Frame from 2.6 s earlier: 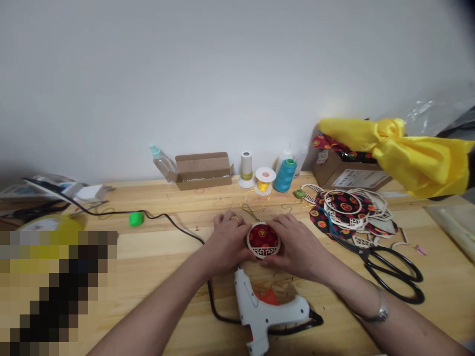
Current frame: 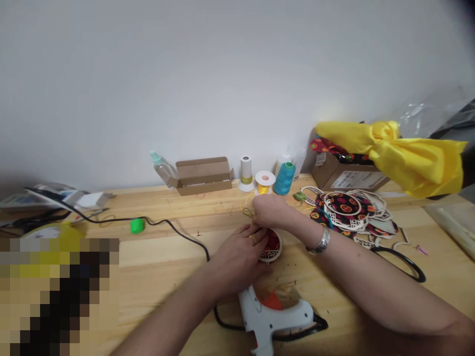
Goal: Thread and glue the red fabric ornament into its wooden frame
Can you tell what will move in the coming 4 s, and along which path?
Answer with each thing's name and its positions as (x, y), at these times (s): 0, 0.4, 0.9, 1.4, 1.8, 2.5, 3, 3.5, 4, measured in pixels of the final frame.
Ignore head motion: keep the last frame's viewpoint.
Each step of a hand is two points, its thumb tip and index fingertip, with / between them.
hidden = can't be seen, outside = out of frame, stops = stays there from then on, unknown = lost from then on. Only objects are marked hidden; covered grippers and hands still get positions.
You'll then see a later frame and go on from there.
left hand: (270, 268)/(275, 235) (275, 272)/(276, 239) (271, 260)/(275, 241) (274, 258)/(278, 240) (262, 253)/(262, 233) (265, 258)/(261, 236) (264, 258)/(261, 232) (260, 262)/(260, 217) (262, 253)/(259, 215)
right hand: (258, 217)/(258, 213) (268, 211)/(267, 212) (276, 217)/(272, 216) (271, 256)/(267, 235) (270, 259)/(264, 234) (269, 259)/(264, 231) (288, 225)/(283, 212) (289, 251)/(280, 222) (278, 255)/(271, 225)

